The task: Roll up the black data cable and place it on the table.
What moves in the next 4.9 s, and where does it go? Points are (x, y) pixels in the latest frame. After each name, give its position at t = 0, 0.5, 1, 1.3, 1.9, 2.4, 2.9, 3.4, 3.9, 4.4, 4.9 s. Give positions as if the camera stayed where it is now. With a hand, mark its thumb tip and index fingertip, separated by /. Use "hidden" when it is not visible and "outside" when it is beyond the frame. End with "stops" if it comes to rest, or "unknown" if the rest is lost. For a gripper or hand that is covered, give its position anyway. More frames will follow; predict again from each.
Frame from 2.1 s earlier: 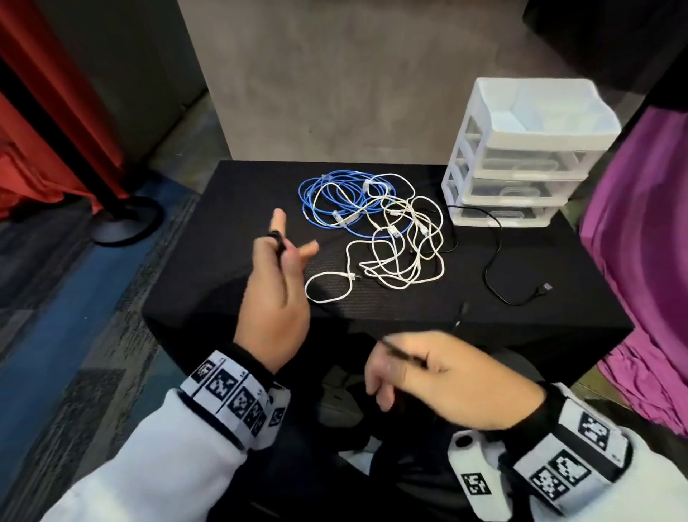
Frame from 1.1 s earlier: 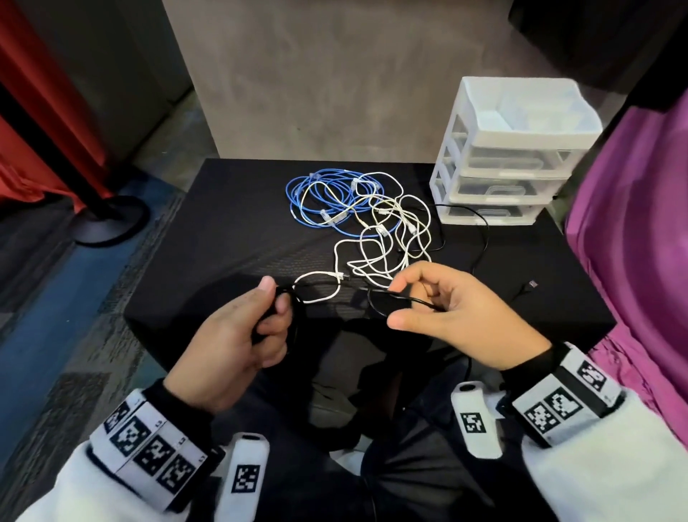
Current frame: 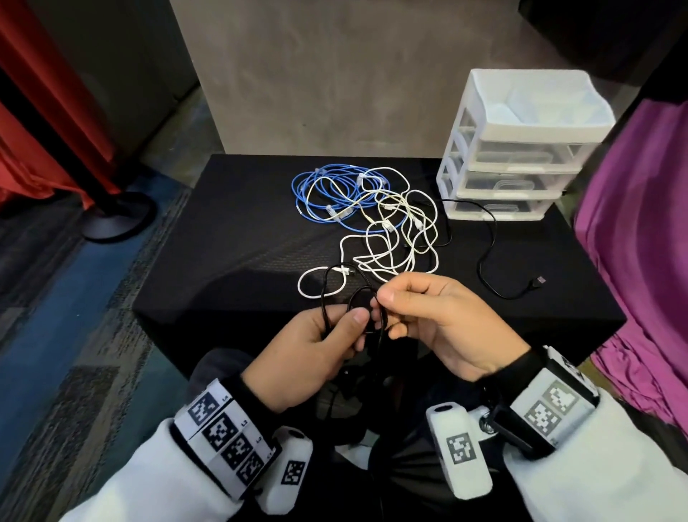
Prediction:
black data cable: (360, 301) (340, 319) (282, 296) (283, 295) (325, 305) (348, 316) (368, 322) (365, 322) (362, 333) (385, 316) (375, 315)
left hand: (366, 309)/(357, 348) (327, 321)/(313, 324) (283, 302)/(262, 312) (271, 291)/(251, 320) (304, 267)/(316, 308) (333, 290)/(356, 316) (353, 331)/(378, 323) (349, 302)/(377, 313) (354, 330)/(356, 329) (334, 287)/(351, 301) (365, 295)/(379, 310)
right hand: (384, 299)/(381, 306) (373, 311)/(405, 338) (474, 232)/(484, 231) (459, 287)/(461, 303) (425, 288)/(400, 269) (364, 299)/(359, 315) (379, 298)/(365, 307) (378, 300)/(367, 314) (372, 325)/(361, 307) (391, 298)/(381, 295) (381, 295)/(373, 289)

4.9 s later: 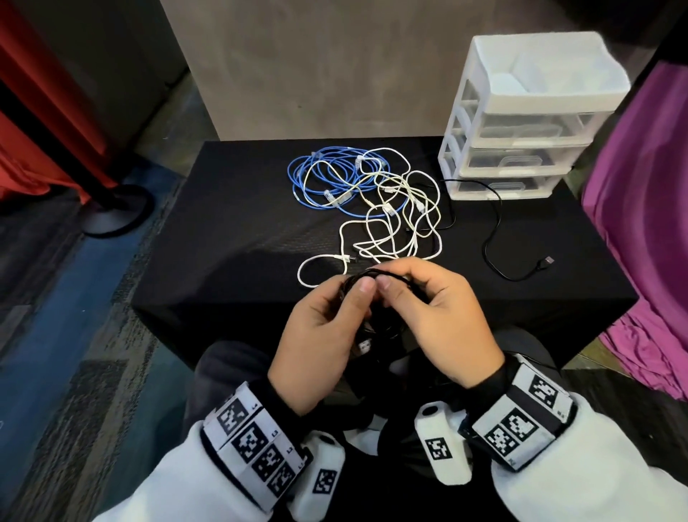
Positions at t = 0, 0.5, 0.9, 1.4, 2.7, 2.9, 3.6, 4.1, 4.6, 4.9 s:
black data cable: (376, 303) (355, 312) (347, 313) (319, 306) (367, 318) (367, 309) (358, 314) (367, 311) (375, 310) (352, 296)
left hand: (366, 283)/(380, 298) (342, 275)/(351, 293) (319, 271)/(361, 296) (285, 264)/(308, 283) (353, 291)/(359, 324) (359, 281)/(370, 321) (335, 281)/(346, 302) (349, 287)/(361, 310) (358, 294)/(373, 312) (327, 277)/(343, 296)
right hand: (383, 282)/(374, 277) (371, 292)/(356, 279) (370, 293)/(358, 287) (348, 329)/(346, 347) (373, 308)/(383, 323) (386, 282)/(388, 291) (397, 283)/(381, 285) (397, 287)/(383, 284) (372, 322)/(370, 275) (370, 299)/(384, 315)

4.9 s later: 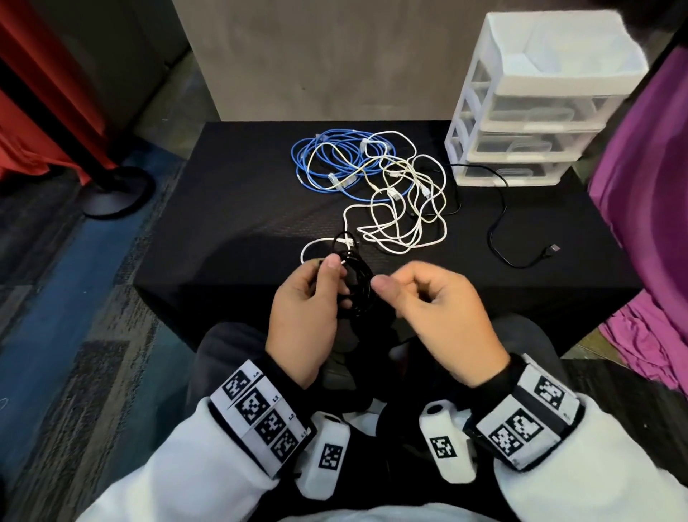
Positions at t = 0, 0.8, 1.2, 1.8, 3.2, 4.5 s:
black data cable: (357, 278) (325, 260) (326, 253) (359, 265) (373, 262) (367, 286)
left hand: (332, 258)/(348, 278) (296, 234)/(311, 255) (297, 226)/(312, 247) (337, 245)/(355, 254) (345, 246)/(364, 258) (354, 262)/(356, 284)
right hand: (375, 281)/(388, 297) (415, 269)/(413, 283) (407, 284)/(406, 286) (382, 279)/(384, 259) (377, 283)/(380, 256) (371, 296)/(373, 294)

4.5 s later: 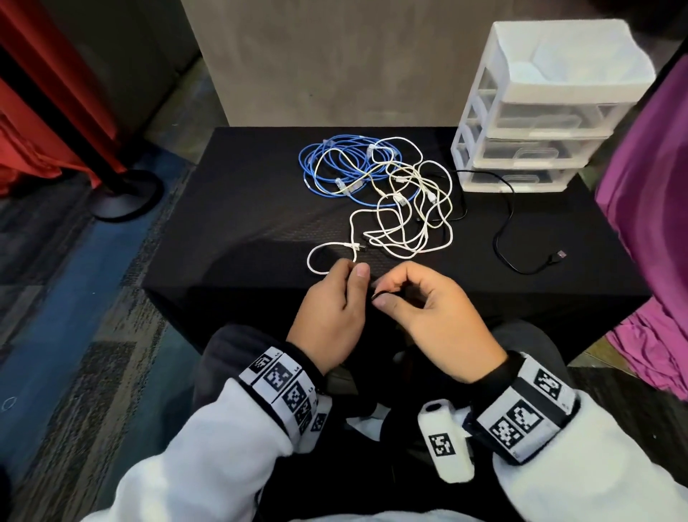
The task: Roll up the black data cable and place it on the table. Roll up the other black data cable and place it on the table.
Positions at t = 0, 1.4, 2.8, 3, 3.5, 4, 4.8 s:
black data cable: (373, 291) (379, 313) (363, 305) (299, 275) (219, 238) stops
black data cable: (509, 216) (509, 216) (509, 216) (509, 216) (509, 216) (505, 193) (460, 305)
left hand: (360, 266)/(362, 289) (366, 271)/(378, 293) (346, 289)/(351, 288) (286, 260)/(289, 261) (204, 227)/(202, 228) (281, 223)/(275, 210) (445, 307)/(436, 347)
right hand: (377, 300)/(380, 298) (388, 300)/(381, 291) (384, 306)/(385, 279) (407, 294)/(407, 287) (491, 257)/(501, 245) (516, 233)/(515, 238) (412, 294)/(407, 293)

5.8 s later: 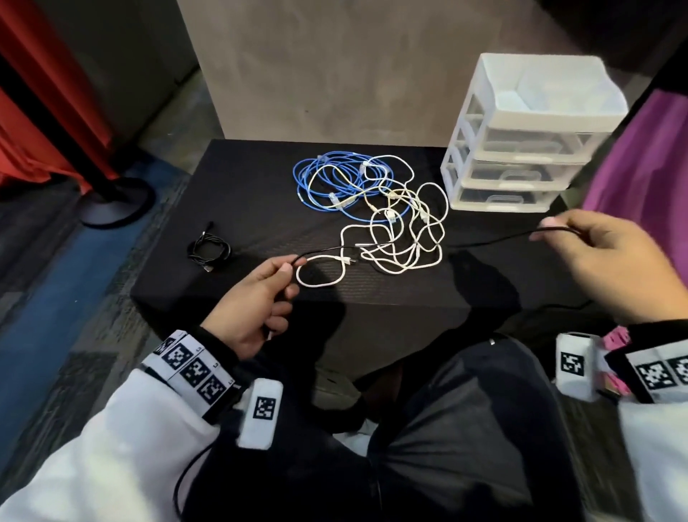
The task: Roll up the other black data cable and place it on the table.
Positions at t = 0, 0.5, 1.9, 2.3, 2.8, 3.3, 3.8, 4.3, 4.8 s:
black data cable: (441, 248) (382, 279) (390, 315) (396, 313) (395, 303) (332, 274) (391, 294) (337, 264) (361, 287)
left hand: (291, 267)/(304, 262) (372, 264)/(374, 289) (378, 301)/(368, 308) (375, 278)/(397, 305) (379, 276)/(385, 304) (313, 241)/(328, 250) (376, 293)/(387, 320) (340, 263)/(353, 267) (351, 278)/(359, 303)
right hand: (539, 224)/(532, 238) (386, 281)/(378, 291) (394, 275)/(402, 289) (393, 270)/(400, 281) (408, 253)/(410, 264) (365, 332)/(364, 356) (400, 277)/(410, 287) (354, 335)/(359, 351) (395, 275)/(384, 282)

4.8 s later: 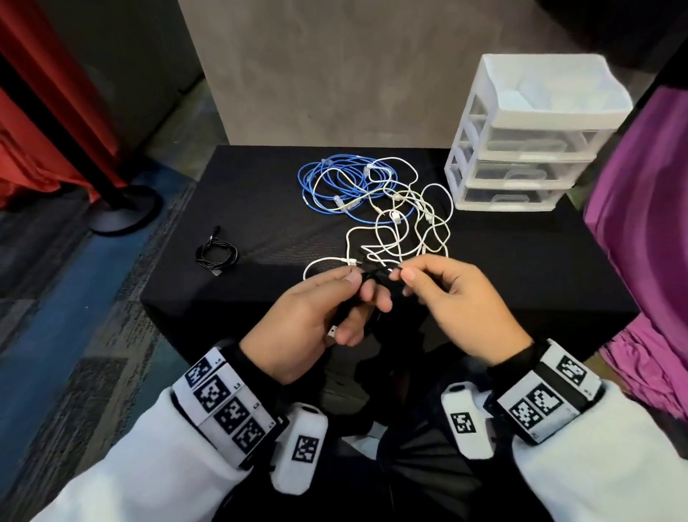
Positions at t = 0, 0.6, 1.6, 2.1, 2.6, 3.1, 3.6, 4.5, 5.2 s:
black data cable: (371, 282) (375, 289) (368, 294) (352, 285) (367, 277) (376, 276) (382, 280) (403, 266) (383, 301)
left hand: (359, 277)/(367, 301) (359, 275)/(371, 300) (358, 277)/(368, 292) (337, 265)/(346, 280) (347, 256)/(359, 272) (361, 259)/(370, 258) (361, 250)/(366, 256) (355, 262)/(350, 252) (352, 267)/(367, 278)
right hand: (402, 274)/(392, 281) (389, 293)/(383, 285) (377, 307)/(366, 287) (408, 296)/(399, 290) (392, 304)/(393, 298) (403, 289)/(396, 263) (396, 294)/(394, 270) (431, 262)/(428, 260) (403, 297)/(401, 286)

